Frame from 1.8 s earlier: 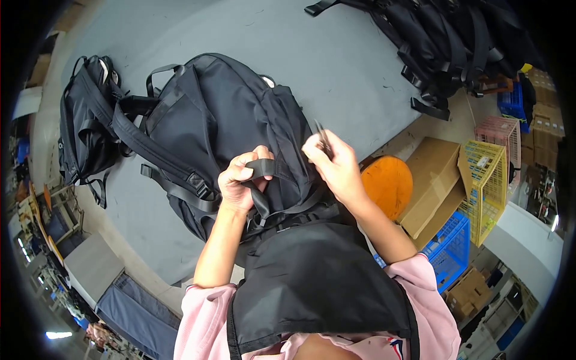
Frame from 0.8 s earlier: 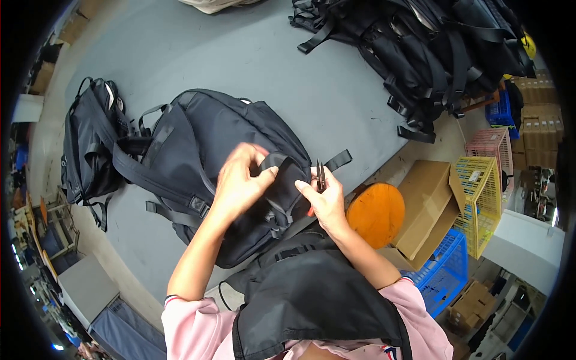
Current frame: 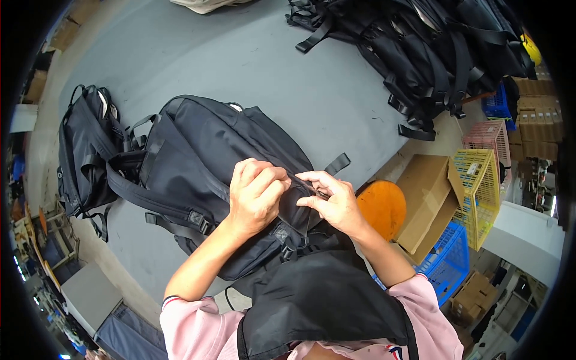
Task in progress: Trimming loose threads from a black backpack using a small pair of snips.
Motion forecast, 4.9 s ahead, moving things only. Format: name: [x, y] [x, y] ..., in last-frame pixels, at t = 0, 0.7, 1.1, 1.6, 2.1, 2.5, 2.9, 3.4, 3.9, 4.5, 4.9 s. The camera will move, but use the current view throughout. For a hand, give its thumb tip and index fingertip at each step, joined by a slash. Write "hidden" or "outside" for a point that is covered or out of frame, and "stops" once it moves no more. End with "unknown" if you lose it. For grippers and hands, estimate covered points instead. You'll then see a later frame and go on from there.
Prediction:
black backpack: [220, 178] [218, 179] [218, 181] [219, 180] [224, 184] [248, 177] [243, 168] [237, 162] [235, 164] [235, 172] [232, 165]
small thread snips: [319, 192] [329, 198] [320, 197] [319, 197] [330, 198] [290, 88] [249, 80] [235, 79] [248, 96] [245, 130] [252, 140]
left hand: [285, 184]/[282, 186] [286, 183]/[282, 188] [287, 184]/[282, 191] [288, 184]/[282, 191] [301, 206]/[297, 208] [270, 141]/[273, 135] [215, 93]/[213, 93] [173, 79]/[184, 91] [218, 116]/[214, 99] [219, 133]/[220, 122] [227, 111]/[217, 97]
right hand: [299, 202]/[299, 177] [323, 202]/[330, 184] [320, 203]/[320, 190] [320, 202]/[321, 192] [326, 202]/[328, 192] [275, 91]/[278, 89] [238, 84]/[240, 83] [229, 88]/[233, 88] [236, 99]/[254, 99] [241, 136]/[255, 127] [250, 143]/[250, 124]

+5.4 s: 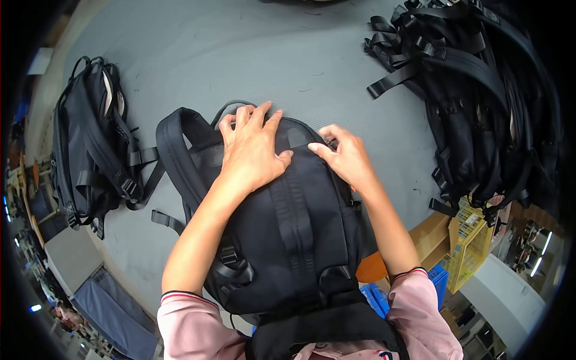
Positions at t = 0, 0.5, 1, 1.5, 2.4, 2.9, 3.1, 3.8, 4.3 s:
black backpack: [275, 211] [276, 214] [273, 218] [270, 226] stops
small thread snips: [331, 143] [338, 134] [339, 146] [313, 161] [314, 163] [312, 162] [316, 165] [313, 162] [315, 151]
left hand: [288, 154]/[277, 114] [297, 158]/[288, 113] [302, 172]/[287, 139] [296, 168]/[282, 152] [297, 164]/[279, 159] [296, 163]/[279, 161] [296, 161]/[277, 162] [297, 158]/[273, 168] [300, 158]/[275, 165]
right hand: [312, 143]/[321, 135] [321, 140]/[318, 143] [319, 150]/[317, 156] [310, 164]/[307, 152] [316, 171]/[316, 151] [313, 172]/[314, 153] [312, 170]/[314, 152] [313, 172]/[315, 154] [309, 159]/[312, 143]

